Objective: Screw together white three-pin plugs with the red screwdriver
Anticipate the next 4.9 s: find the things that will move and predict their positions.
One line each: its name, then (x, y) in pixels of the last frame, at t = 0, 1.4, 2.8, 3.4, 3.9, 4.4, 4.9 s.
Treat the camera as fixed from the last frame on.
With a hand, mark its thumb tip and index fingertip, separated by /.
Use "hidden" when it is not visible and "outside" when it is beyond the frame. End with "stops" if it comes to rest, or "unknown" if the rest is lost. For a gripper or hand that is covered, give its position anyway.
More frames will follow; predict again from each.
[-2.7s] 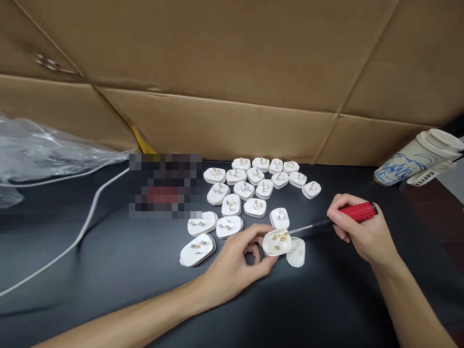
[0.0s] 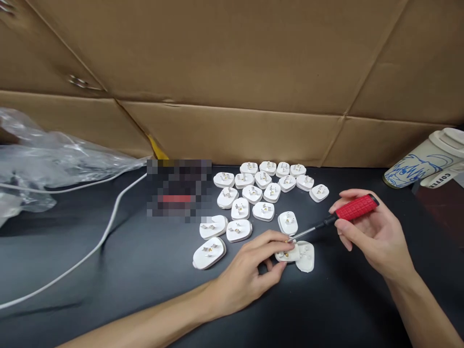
red-handled screwdriver: (339, 216) (334, 216) (328, 222) (323, 223) stops
left hand: (283, 262)/(301, 252) (285, 266)/(290, 242) stops
right hand: (334, 219)/(341, 197) (336, 211)/(342, 192) (325, 224)/(318, 200) (320, 225)/(311, 214) (327, 227)/(309, 214) (321, 223)/(320, 215) (325, 230)/(317, 225)

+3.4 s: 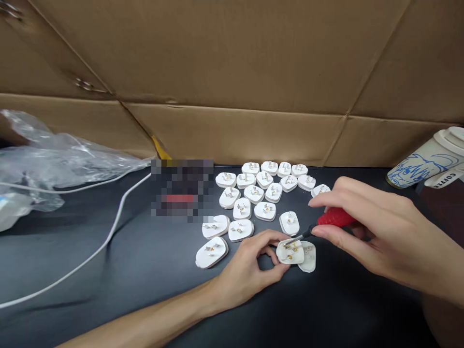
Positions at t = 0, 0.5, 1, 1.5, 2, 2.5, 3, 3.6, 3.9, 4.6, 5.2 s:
red-handled screwdriver: (325, 223) (324, 224) (326, 220) (323, 222) (320, 227) (325, 216) (322, 234) (321, 212) (320, 210) (316, 216) (323, 220)
right hand: (322, 224)/(312, 214) (328, 227)/(310, 214) (322, 223)/(321, 215) (327, 230)/(318, 225) (319, 228)/(316, 232) (323, 211)/(327, 210) (321, 242)/(307, 241) (319, 209)/(316, 206) (323, 197)/(326, 202) (318, 213)/(312, 212) (325, 224)/(310, 216)

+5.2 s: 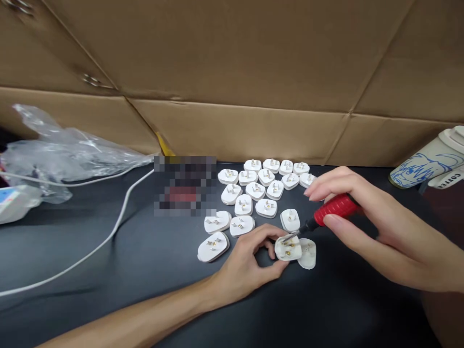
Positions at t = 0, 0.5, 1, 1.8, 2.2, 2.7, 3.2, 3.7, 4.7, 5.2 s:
red-handled screwdriver: (323, 217) (321, 221) (321, 221) (319, 230) (345, 209) (332, 213) (342, 204) (342, 204) (337, 208) (338, 208)
left hand: (284, 258)/(289, 240) (284, 258)/(289, 240) (286, 261)/(287, 247) (283, 259)/(286, 248) (285, 260)/(289, 244) (284, 261)/(290, 243) (282, 265)/(298, 249) (284, 264)/(303, 247) stops
right hand: (326, 220)/(310, 212) (324, 224)/(307, 223) (323, 227)/(311, 222) (316, 235)/(312, 231) (337, 212)/(339, 206) (323, 217)/(322, 213) (340, 200)/(345, 196) (336, 207)/(343, 197) (331, 212)/(334, 205) (331, 212)/(334, 203)

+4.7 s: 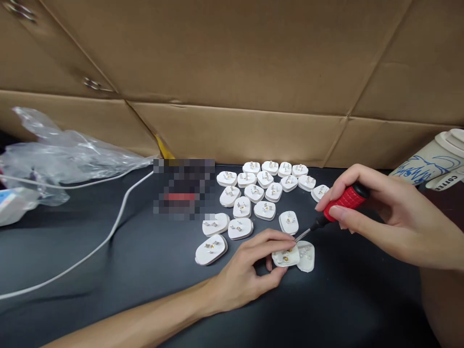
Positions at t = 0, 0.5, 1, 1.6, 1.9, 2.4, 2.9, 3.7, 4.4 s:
red-handled screwdriver: (334, 211) (334, 211) (343, 202) (340, 208) (333, 212) (330, 213) (337, 212) (333, 212) (346, 204)
left hand: (282, 265)/(300, 248) (282, 266)/(301, 250) (282, 266)/(302, 252) (282, 268)/(293, 246) (284, 267)/(286, 251) (285, 268)/(290, 256) (285, 268)/(305, 253) (285, 265)/(302, 251) (284, 270)/(293, 242)
right hand: (328, 215)/(331, 208) (328, 214)/(331, 205) (336, 198)/(346, 191) (336, 209)/(342, 201) (324, 216)/(327, 210) (322, 213)/(325, 210) (330, 213)/(335, 206) (334, 214)/(322, 206) (344, 198)/(345, 191)

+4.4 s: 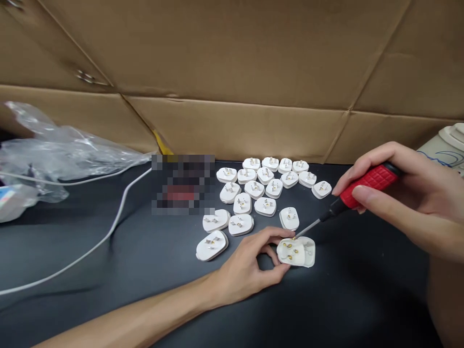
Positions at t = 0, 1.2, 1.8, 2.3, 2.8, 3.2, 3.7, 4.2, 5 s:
red-handled screwdriver: (349, 198) (326, 212) (332, 219) (333, 227) (335, 221) (332, 218) (330, 215) (333, 222) (330, 215)
left hand: (285, 265)/(293, 237) (287, 264)/(293, 243) (287, 265)/(293, 243) (287, 260)/(293, 240) (290, 263)/(292, 243) (289, 260)/(288, 241) (289, 261)/(290, 241) (289, 256)/(288, 239) (290, 256)/(287, 238)
right hand: (347, 192)/(348, 185) (325, 216)/(318, 205) (325, 223)/(325, 206) (334, 234)/(327, 231) (331, 219)/(343, 220) (328, 220)/(333, 214) (329, 218)/(323, 211) (336, 228)/(307, 194) (329, 214)/(318, 201)

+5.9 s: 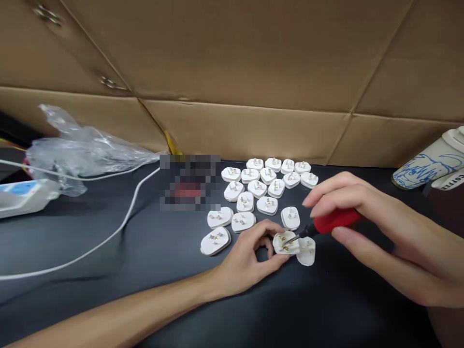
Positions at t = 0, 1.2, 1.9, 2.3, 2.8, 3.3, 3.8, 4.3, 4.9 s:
red-handled screwdriver: (323, 224) (324, 212) (320, 216) (321, 215) (321, 211) (320, 211) (319, 208) (317, 211) (320, 219)
right hand: (328, 228)/(312, 224) (320, 200)/(326, 203) (317, 216)/(318, 213) (325, 218)/(311, 209) (322, 212)/(316, 207) (316, 213)/(315, 211) (314, 203)/(317, 204) (313, 217)/(314, 209) (319, 219)/(313, 218)

